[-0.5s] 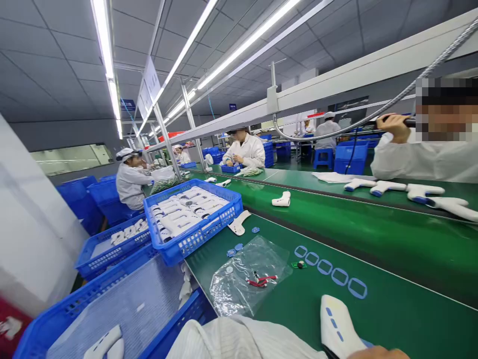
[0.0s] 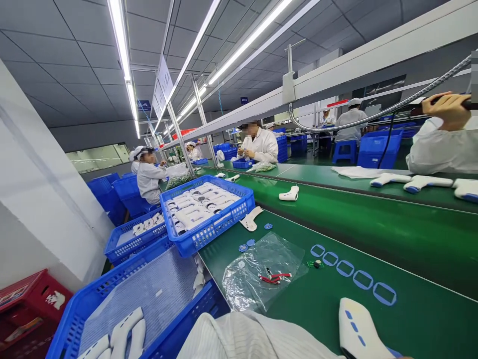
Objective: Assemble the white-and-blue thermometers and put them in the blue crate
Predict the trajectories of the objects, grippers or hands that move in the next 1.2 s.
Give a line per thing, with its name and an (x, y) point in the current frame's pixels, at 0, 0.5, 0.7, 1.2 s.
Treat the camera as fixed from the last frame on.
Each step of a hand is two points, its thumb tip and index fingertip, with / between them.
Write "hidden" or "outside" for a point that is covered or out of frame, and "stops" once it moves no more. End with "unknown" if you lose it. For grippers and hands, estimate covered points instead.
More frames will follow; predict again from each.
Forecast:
white thermometer body with blue trigger: hidden (364, 334) (353, 317) (390, 337)
white thermometer shell half: hidden (352, 315) (346, 304) (376, 317)

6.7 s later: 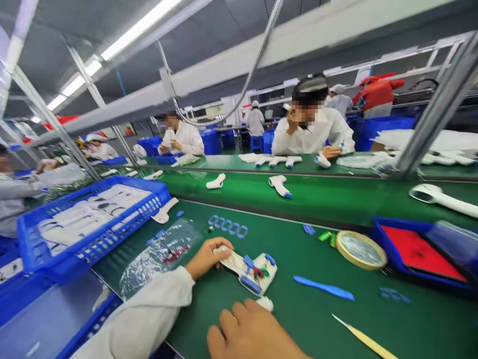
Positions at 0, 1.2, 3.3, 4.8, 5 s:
white thermometer body with blue trigger: (250, 269) (255, 288) (257, 333) (263, 333) (269, 332)
white thermometer shell half: (263, 304) (251, 212) (245, 230) stops
black electric screwdriver: hidden outside hidden hidden (330, 309)
green circuit board with wires: (261, 272) (268, 285) (275, 324) stops
left hand: (235, 255)/(232, 254) (238, 276)/(240, 282) (236, 299)/(243, 284) (254, 355)/(269, 327) outside/(273, 331)
right hand: (217, 340)/(217, 352) (257, 231)/(253, 222) outside unknown

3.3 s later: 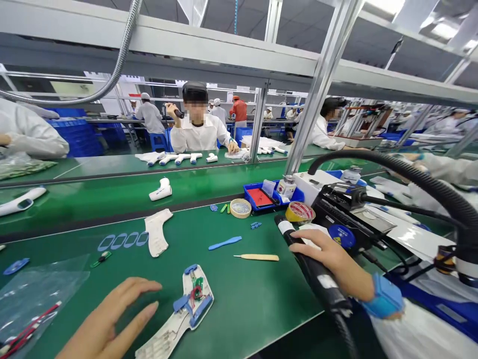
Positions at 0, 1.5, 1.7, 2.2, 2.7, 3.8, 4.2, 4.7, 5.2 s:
white thermometer body with blue trigger: (183, 311) (186, 305) (190, 302) (189, 303) (189, 305) (186, 305) (184, 305) (186, 313) (172, 319)
black electric screwdriver: (312, 264) (251, 216) (215, 228) (186, 236) (186, 237) (196, 243) (194, 242) (173, 250) (215, 244)
green circuit board with wires: (197, 290) (195, 289) (196, 289) (194, 292) (194, 293) hidden hidden hidden (178, 305)
left hand: (155, 301)/(161, 282) (181, 330)/(192, 296) outside/(196, 297) outside/(196, 298) outside/(195, 299) (186, 311)/(194, 308) (185, 312)/(194, 307) (187, 311)/(195, 304) (185, 301)/(193, 289)
right hand: (305, 251)/(289, 249) (292, 214)/(240, 199) (252, 218)/(211, 211) (215, 230)/(191, 220) (201, 233)/(186, 233) (220, 238)/(192, 229) (217, 235)/(191, 227) (177, 249)/(170, 248) (251, 225)/(204, 223)

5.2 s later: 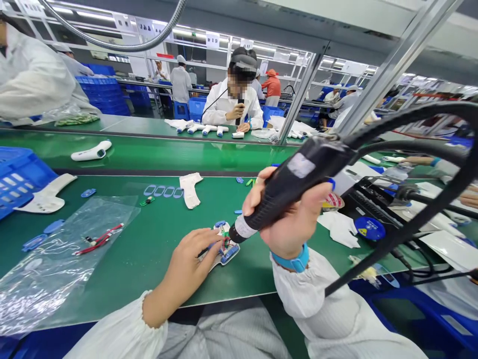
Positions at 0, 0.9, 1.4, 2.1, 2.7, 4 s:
white thermometer body with blue trigger: (222, 249) (258, 230) (242, 238) (215, 249) (204, 238) (202, 209)
black electric screwdriver: (293, 187) (438, 203) (324, 238) (319, 233) stops
green circuit board with wires: (226, 241) (258, 222) (249, 227) (223, 234) (204, 231) hidden
left hand: (219, 245)/(225, 239) (272, 172)/(269, 178) (232, 245)/(226, 240) (219, 266)/(219, 240) (196, 251)/(204, 225) (208, 228)/(209, 204)
right hand: (325, 179)/(266, 177) (452, 214)/(396, 186) (342, 239)/(317, 235) (226, 241)/(230, 243) (217, 233)/(225, 238) (202, 230)/(209, 234)

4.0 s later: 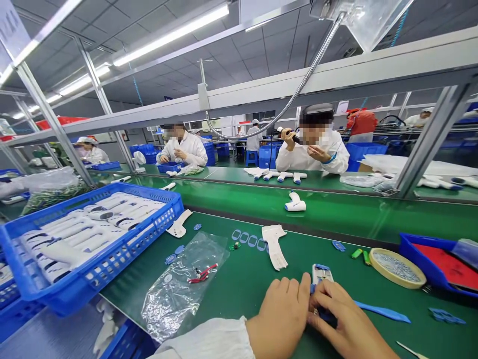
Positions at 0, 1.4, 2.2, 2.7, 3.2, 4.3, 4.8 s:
white thermometer body with blue trigger: (320, 289) (336, 295) (318, 296) (310, 300) (302, 304) (341, 307) (330, 290)
green circuit board with wires: hidden (339, 293) (324, 288) hidden hidden (350, 293) (322, 285)
left hand: (307, 309)/(308, 274) (307, 321)/(304, 276) (313, 337)/(305, 284) unknown
right hand: (302, 310)/(310, 320) (327, 312)/(324, 285) (322, 311)/(314, 301) unknown

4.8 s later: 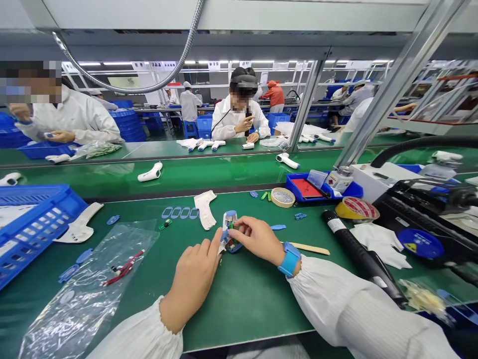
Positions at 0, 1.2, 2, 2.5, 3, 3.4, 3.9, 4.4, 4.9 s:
white thermometer body with blue trigger: (226, 233) (228, 256) (227, 245) (226, 245) (226, 247) (223, 248) (217, 268) (215, 271) (214, 278)
green circuit board with wires: (232, 229) hidden hidden hidden (238, 259) stops
left hand: (217, 251)/(222, 231) (233, 243)/(232, 219) (231, 244)/(228, 219) (232, 239)/(228, 220) (233, 243)/(233, 229) (227, 235)/(231, 230) (227, 233)/(231, 224) (225, 232)/(230, 227) (221, 237)/(229, 229)
right hand: (228, 233)/(233, 229) (225, 232)/(225, 233) (221, 234)/(221, 234) (222, 233)/(228, 231) (225, 233)/(230, 234) (229, 234)/(231, 233) (228, 230)/(235, 230) (244, 211)/(248, 214) (204, 251)/(201, 253)

